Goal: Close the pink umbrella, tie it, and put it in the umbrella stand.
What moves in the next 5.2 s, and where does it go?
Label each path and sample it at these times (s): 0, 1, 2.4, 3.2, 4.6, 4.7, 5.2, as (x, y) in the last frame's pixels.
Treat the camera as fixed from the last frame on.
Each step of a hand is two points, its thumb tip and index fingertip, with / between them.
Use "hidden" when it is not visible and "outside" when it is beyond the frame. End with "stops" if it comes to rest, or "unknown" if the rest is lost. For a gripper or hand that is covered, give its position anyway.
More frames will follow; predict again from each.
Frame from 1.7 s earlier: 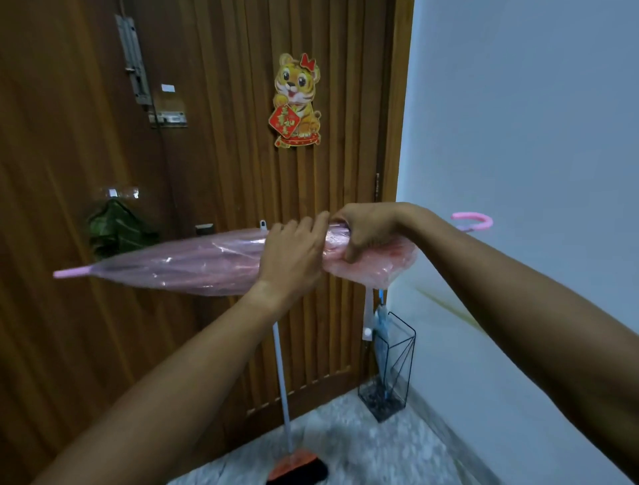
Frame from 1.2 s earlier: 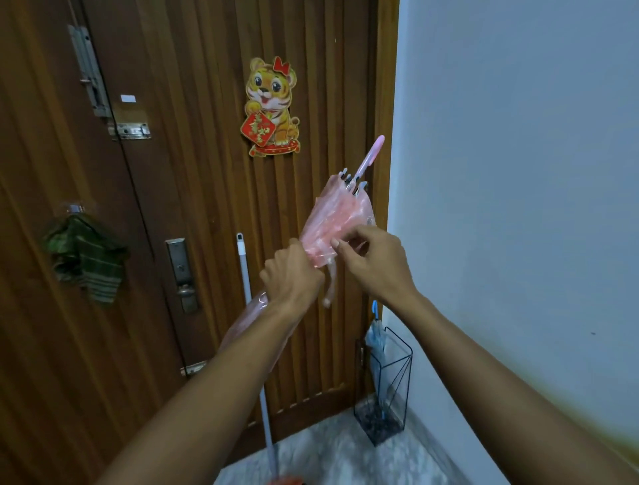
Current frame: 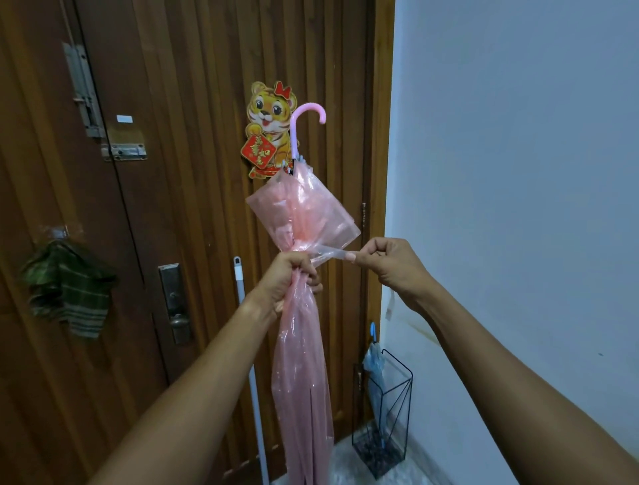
pink umbrella: (300, 315) (342, 291) (344, 306) (340, 316) (355, 323) (353, 324) (341, 326)
left hand: (316, 274)/(325, 262) (352, 294)/(345, 270) (366, 294)/(330, 250) (351, 302)/(370, 274) (372, 297)/(354, 268) (369, 296)/(342, 261) (345, 298)/(336, 264)
right hand: (347, 252)/(356, 262) (343, 259)/(359, 266) (344, 260)/(347, 261) (357, 262)/(352, 263) (351, 262)/(360, 265) (343, 270)/(349, 271) (342, 276)/(341, 271)

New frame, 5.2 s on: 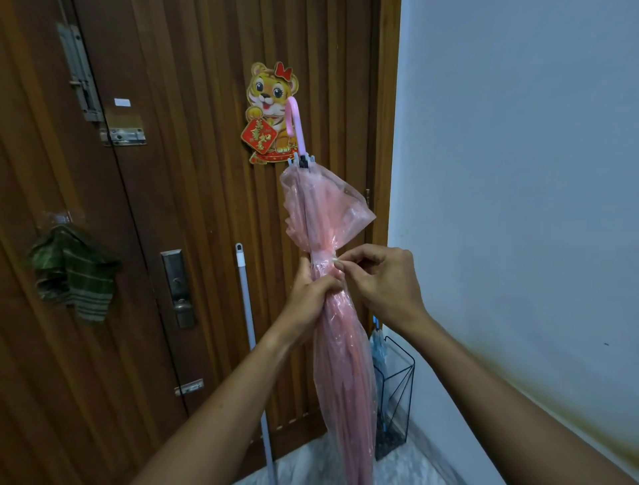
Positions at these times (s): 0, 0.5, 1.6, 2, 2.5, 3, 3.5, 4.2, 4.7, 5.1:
pink umbrella: (336, 312) (318, 313) (277, 302) (282, 289) (322, 280) (378, 257) (389, 244) (397, 251) (393, 257) (391, 306)
left hand: (341, 284)/(333, 250) (323, 287)/(331, 253) (269, 277)/(287, 259) (277, 231)/(291, 240) (308, 234)/(322, 233) (374, 206)/(379, 214) (387, 199)/(394, 204) (402, 214)/(406, 220) (404, 238)/(403, 242) unknown
right hand: (338, 262)/(336, 257) (329, 257)/(328, 254) (282, 247)/(284, 245) (282, 246)/(280, 245) (316, 240)/(317, 243) (381, 224)/(384, 226) (396, 212)/(398, 218) (404, 221)/(409, 222) (401, 242)/(408, 235) (390, 287)/(393, 283)

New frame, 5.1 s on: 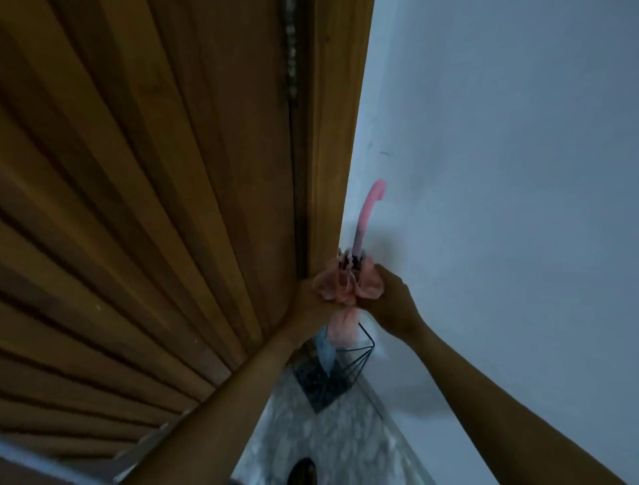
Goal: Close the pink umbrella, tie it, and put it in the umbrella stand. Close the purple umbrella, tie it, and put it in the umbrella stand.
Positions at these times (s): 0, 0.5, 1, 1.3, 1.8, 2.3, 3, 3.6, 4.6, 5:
pink umbrella: (345, 300) (344, 340) (339, 337) (346, 345) stops
right hand: (344, 298)/(353, 278) (349, 328)/(349, 318) (346, 330)/(357, 319) (332, 358)/(338, 345) outside unknown

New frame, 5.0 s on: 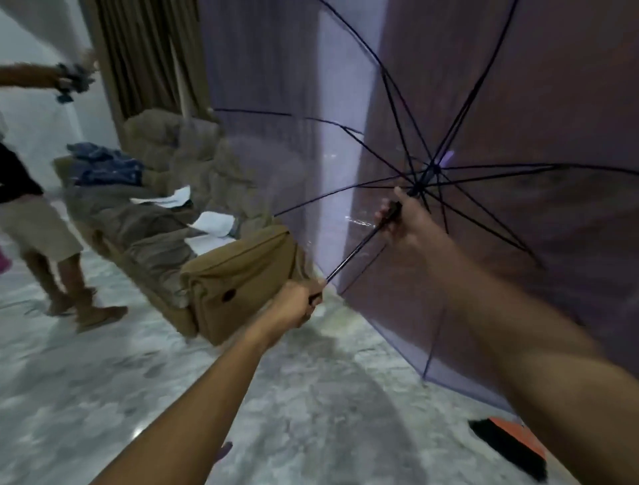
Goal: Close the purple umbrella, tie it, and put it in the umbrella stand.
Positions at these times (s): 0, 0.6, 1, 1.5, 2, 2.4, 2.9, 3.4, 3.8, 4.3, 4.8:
purple umbrella: (411, 192) outside hidden hidden hidden hidden hidden hidden hidden hidden outside
left hand: (324, 278)/(313, 302) outside outside unknown
right hand: (397, 190)/(386, 204) outside unknown

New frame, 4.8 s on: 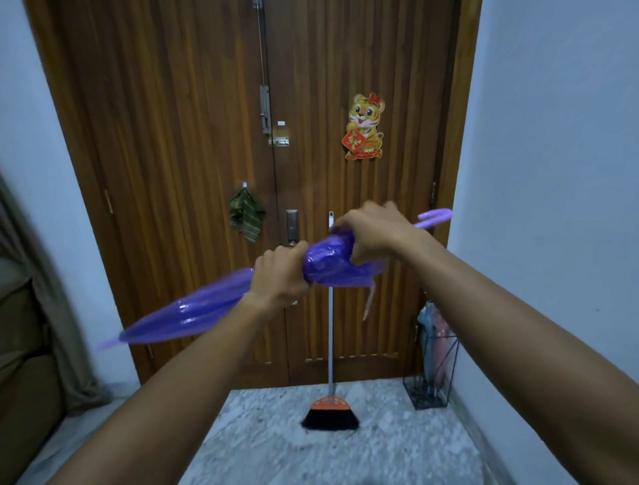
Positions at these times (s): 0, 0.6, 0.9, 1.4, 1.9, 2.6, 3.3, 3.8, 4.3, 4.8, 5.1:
purple umbrella: (285, 275) (293, 303) (285, 303) (268, 308) (269, 312) (268, 307) (283, 309) (292, 305) (285, 318) (269, 313) (274, 312)
left hand: (313, 271)/(306, 257) (303, 275)/(307, 273) (289, 262)/(293, 267) (275, 259)/(286, 254) (272, 251)/(283, 257) (269, 258)/(285, 259) (290, 254)/(315, 261) (291, 263)/(289, 271) (293, 297)/(291, 284) (284, 300)/(291, 279) (281, 292)/(306, 291)
right hand: (352, 258)/(333, 233) (335, 235)/(341, 213) (323, 251)/(312, 254) (316, 243)/(313, 255) (327, 265)/(315, 255) (333, 275)/(315, 241) (309, 242)/(301, 249) (305, 249)/(314, 250) (278, 257)/(289, 261) (293, 252)/(296, 255) (289, 246)/(295, 242)

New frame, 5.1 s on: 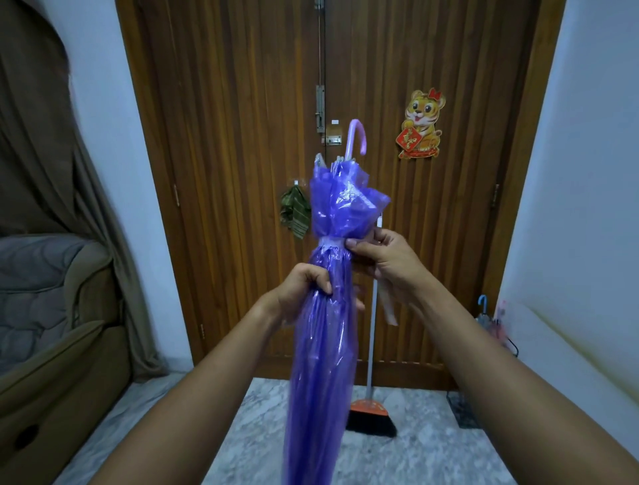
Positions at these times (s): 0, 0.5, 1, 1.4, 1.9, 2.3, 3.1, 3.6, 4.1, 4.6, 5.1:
purple umbrella: (327, 310) (316, 298) (319, 305) (325, 309) (321, 316) (326, 319) (329, 307) (338, 294) (333, 310) (334, 311) (343, 311)
left hand: (336, 292)/(360, 292) (328, 282)/(317, 253) (335, 295)/(337, 279) (338, 292)/(371, 296) (341, 304)/(342, 280) (337, 309)/(358, 294) (343, 292)/(330, 260) (345, 299)/(353, 284) (336, 293)/(326, 262) (343, 306)/(337, 278) (355, 314)/(357, 281)
right hand: (345, 246)/(350, 242) (328, 252)/(328, 256) (347, 257)/(352, 267) (348, 253)/(342, 256) (341, 258)/(344, 267) (342, 260)/(342, 264) (354, 255)/(350, 255) (356, 265)/(365, 264) (326, 269)/(323, 271) (337, 263)/(337, 263) (352, 268)/(353, 266)

